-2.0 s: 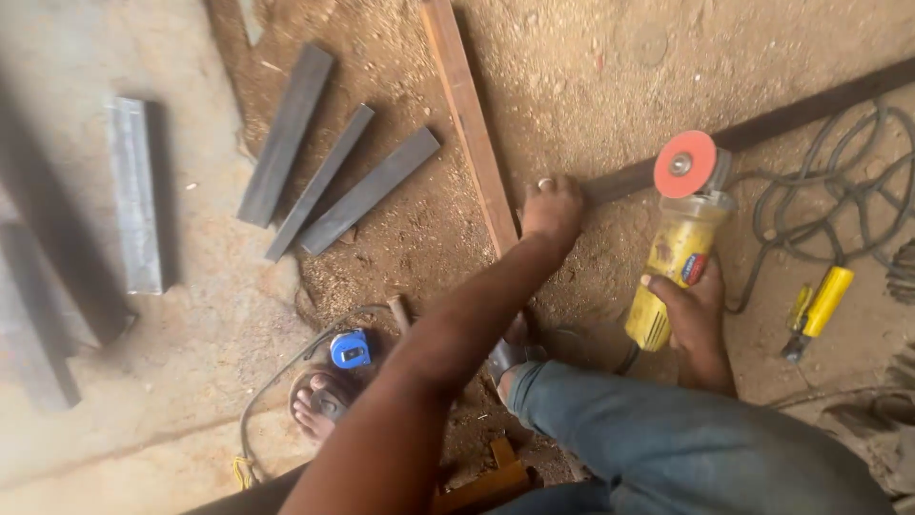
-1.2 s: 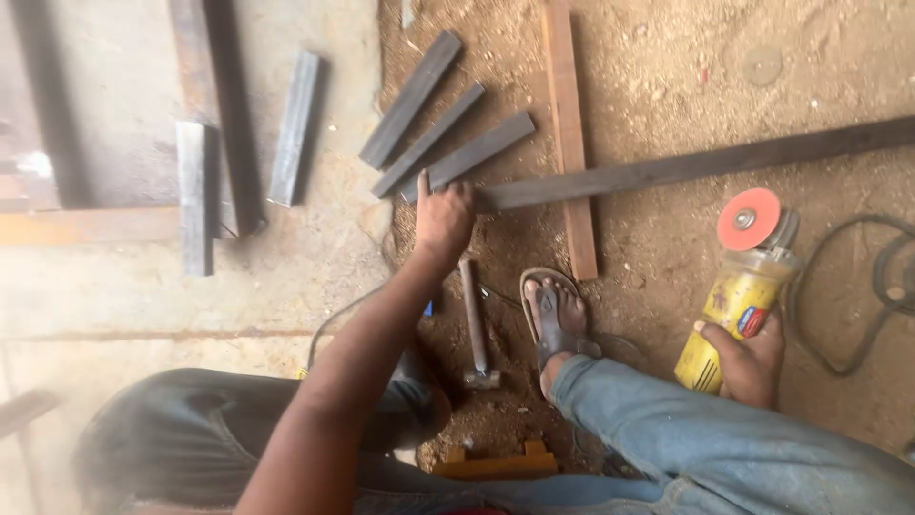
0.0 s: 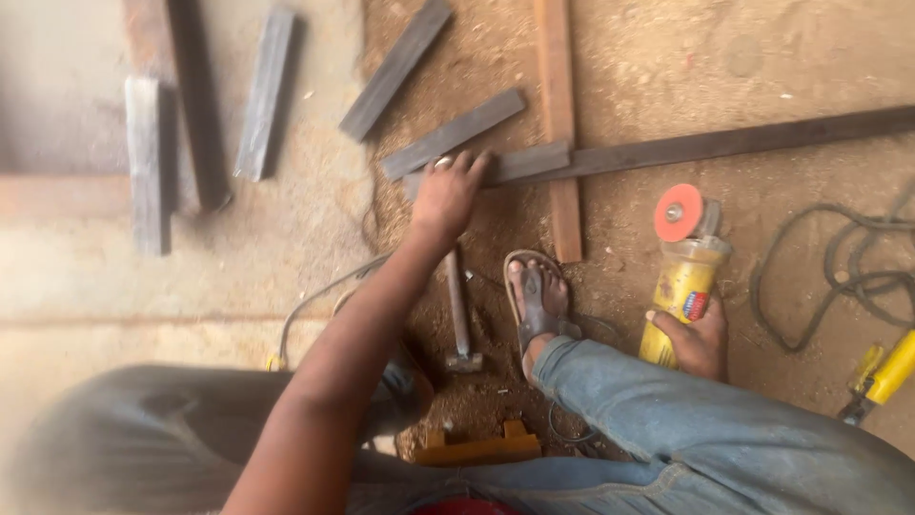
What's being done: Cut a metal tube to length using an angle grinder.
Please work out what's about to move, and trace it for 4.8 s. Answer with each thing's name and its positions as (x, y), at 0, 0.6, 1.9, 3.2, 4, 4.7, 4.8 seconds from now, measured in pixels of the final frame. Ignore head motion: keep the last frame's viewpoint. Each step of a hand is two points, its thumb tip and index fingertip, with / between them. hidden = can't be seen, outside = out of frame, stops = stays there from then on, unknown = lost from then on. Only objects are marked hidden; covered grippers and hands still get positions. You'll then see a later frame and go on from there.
yellow angle grinder: (685, 279) (690, 236) (621, 249) (656, 254) (635, 262) (629, 253) (631, 252)
long dark metal tube: (672, 149) (597, 138) (688, 164) stops
short grey metal tube: (489, 170) (428, 177) (491, 183) (467, 143) (452, 122) stops
left hand: (462, 187)/(486, 155) (470, 183)/(465, 145) (470, 195)/(478, 166) (464, 172)/(471, 130) (502, 204)/(504, 176) (498, 215)/(502, 177) (498, 218)/(502, 177)
right hand: (653, 313)/(675, 285) (668, 280)/(684, 242) (609, 284)/(642, 221) (635, 295)/(664, 240) (620, 298)/(655, 237) (615, 288)/(656, 231) (615, 288)/(655, 232)

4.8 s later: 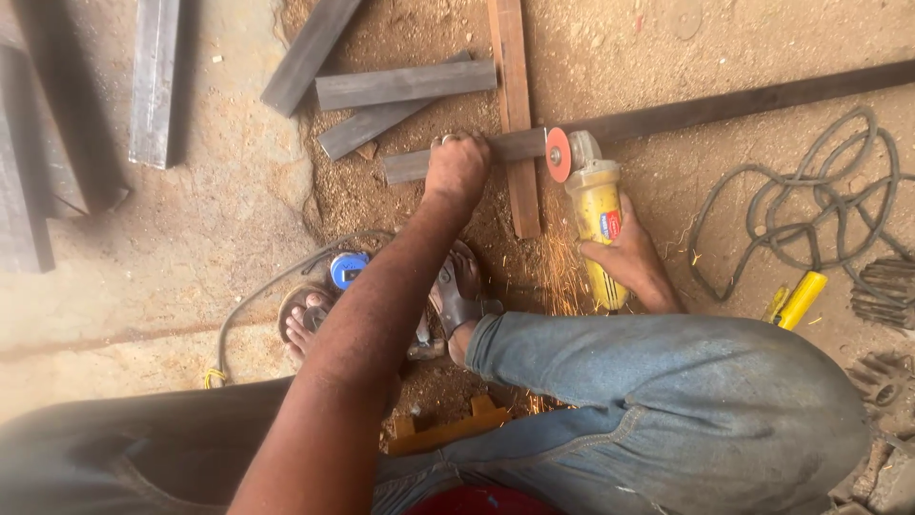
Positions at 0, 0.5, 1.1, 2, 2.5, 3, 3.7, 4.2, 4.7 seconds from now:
yellow angle grinder: (596, 212) (594, 212) (598, 201) (615, 208) (606, 193) (603, 198) (621, 206) (608, 211) (601, 212)
long dark metal tube: (649, 122) (654, 124) (647, 125) (654, 107) (654, 101) (652, 101) (658, 113) (670, 125) (665, 125)
left hand: (462, 186)/(463, 143) (460, 190)/(466, 139) (465, 188)/(473, 133) (473, 150)/(465, 135) (464, 151)/(462, 139) (459, 152)/(463, 136) (473, 163)/(460, 150) (452, 166)/(457, 153) (449, 165)/(456, 154)
right hand: (584, 248)/(617, 190) (581, 246)/(612, 190) (584, 235)/(612, 181) (599, 244)/(626, 184) (595, 231)/(626, 169) (590, 235)/(616, 181) (603, 245)/(625, 193) (597, 247)/(617, 186) (588, 249)/(615, 193)

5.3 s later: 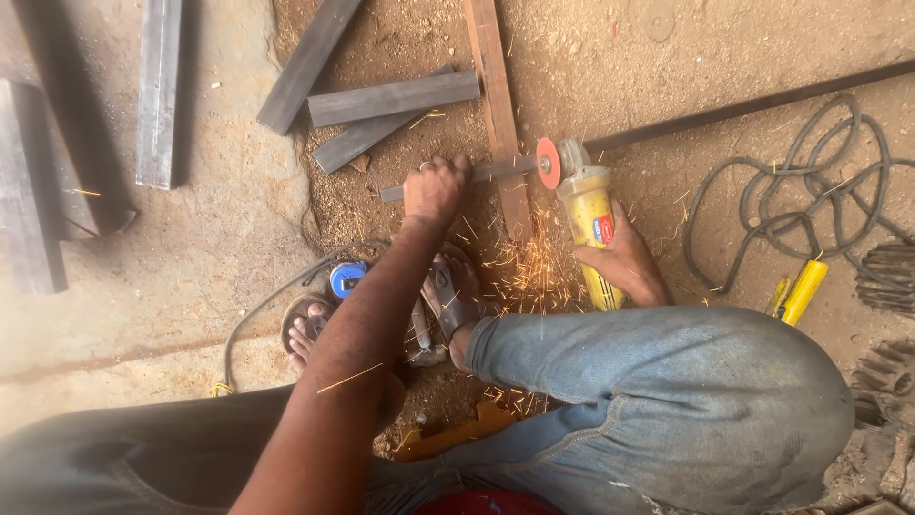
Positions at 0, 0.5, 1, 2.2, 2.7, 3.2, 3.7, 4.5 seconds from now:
yellow angle grinder: (589, 219) (610, 215) (592, 225) (581, 221) (581, 215) (632, 209) (635, 216) (690, 217)
long dark metal tube: (648, 132) (648, 126) (644, 128) (646, 133) (647, 135) (701, 110) stops
short grey metal tube: (393, 99) (393, 99) (393, 99) (393, 99) (393, 99) (398, 92) (401, 86) (564, 147)
short grey metal tube: hidden hidden hidden hidden hidden (389, 101) (269, 16) (269, 16)
left hand: (442, 185)/(448, 171) (447, 182)/(442, 170) (440, 188)/(441, 168) (440, 201)/(440, 172) (440, 202)/(442, 173) (386, 109)/(373, 73) (375, 120)/(381, 70) (542, 162)/(542, 138)
right hand: (577, 252)/(603, 196) (596, 252)/(614, 200) (584, 265)/(600, 207) (572, 255)/(593, 206) (571, 252)/(590, 203) (612, 243)/(629, 199) (611, 250)/(626, 219) (662, 235)/(690, 208)

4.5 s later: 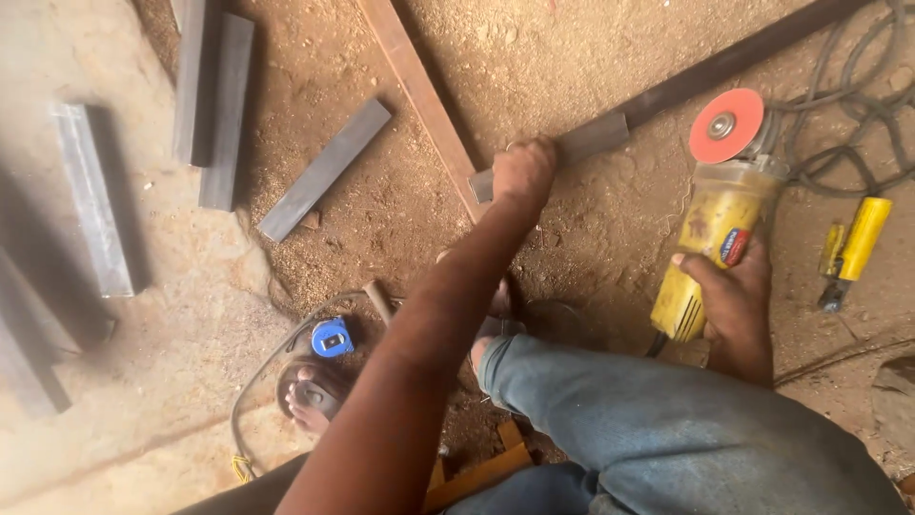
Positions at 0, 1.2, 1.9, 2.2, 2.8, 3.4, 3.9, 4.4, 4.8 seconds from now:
yellow angle grinder: (718, 226) (600, 222) (574, 219) (574, 213) (560, 222) (554, 226) (569, 249) (564, 236) (559, 210)
long dark metal tube: (686, 83) (512, 171) (478, 170) (464, 176) (466, 174) (470, 173) (574, 154) stops
short grey metal tube: (552, 156) (410, 213) (394, 203) (390, 206) (396, 202) (403, 199) (420, 208) stops
left hand: (533, 176)/(527, 147) (407, 234)/(387, 208) (394, 239)/(367, 202) (392, 259)/(361, 205) (389, 243)/(367, 209) (395, 232)/(375, 203) (399, 227)/(394, 203) (387, 240)/(389, 208) (388, 242)/(391, 212)
right hand: (683, 254)/(717, 213) (582, 268)/(596, 210) (564, 267)/(577, 213) (564, 267)/(582, 210) (553, 277)/(564, 220) (550, 280)/(559, 223) (563, 295)/(579, 218) (564, 282)/(576, 200) (557, 259)/(572, 183)

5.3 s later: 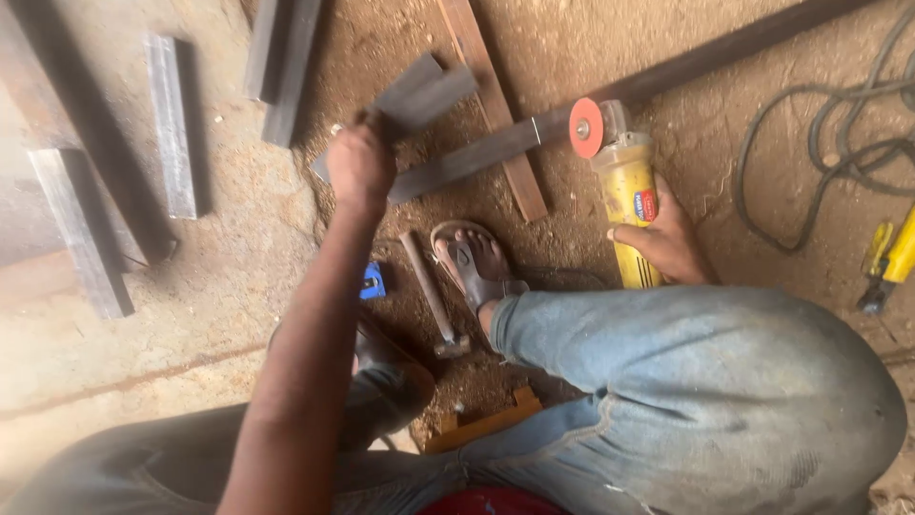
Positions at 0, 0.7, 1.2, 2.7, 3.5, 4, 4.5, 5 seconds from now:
yellow angle grinder: (626, 190) (597, 209) (598, 207) (592, 193) (594, 192) (592, 188) (612, 187) (599, 212)
long dark metal tube: (636, 89) (622, 96) (621, 97) (613, 98) (616, 100) (624, 103) (637, 105) (647, 102)
left hand: (392, 141)/(381, 124) (438, 195)/(429, 158) (438, 206)/(431, 152) (440, 202)/(428, 155) (441, 203)/(433, 152) (442, 201)/(430, 158) (444, 196)/(439, 171) (441, 196)/(435, 178)
right hand: (614, 235)/(629, 176) (589, 249)/(609, 179) (588, 247)/(617, 175) (584, 233)/(609, 172) (585, 231)/(612, 172) (582, 228)/(608, 171) (597, 230)/(615, 172) (594, 258)/(607, 195)

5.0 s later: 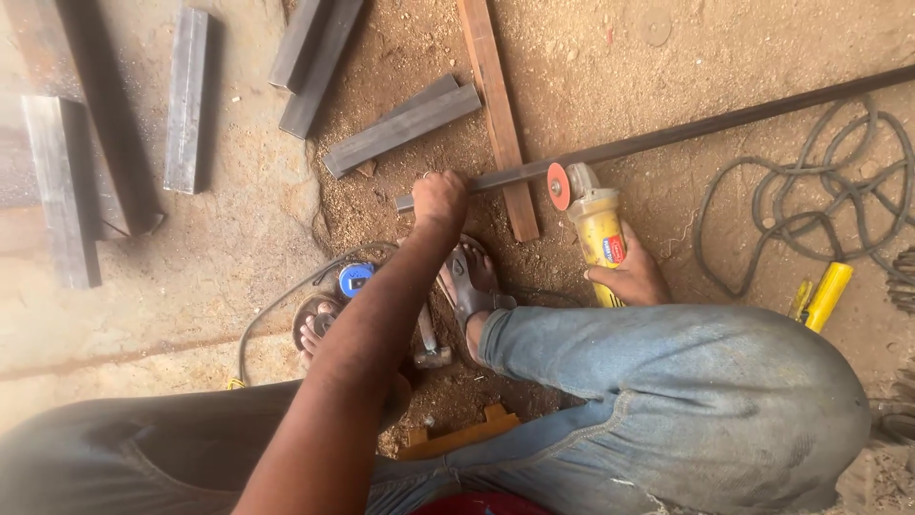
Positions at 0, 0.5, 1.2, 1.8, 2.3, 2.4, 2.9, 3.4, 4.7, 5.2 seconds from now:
left hand: (448, 204)/(444, 187) (450, 205)/(448, 188) (450, 206)/(448, 187) (479, 202)/(466, 203) (451, 197)/(452, 167) (469, 197)/(455, 183) (453, 207)/(456, 177) (460, 208)/(464, 177) (456, 209)/(461, 181) (462, 204)/(460, 181)
right hand: (590, 273)/(605, 219) (587, 266)/(611, 209) (585, 253)/(607, 210) (594, 260)/(608, 220) (596, 268)/(611, 222) (596, 270)/(609, 225) (592, 268)/(613, 215) (590, 264)/(616, 202) (591, 268)/(609, 217) (592, 268)/(607, 220)

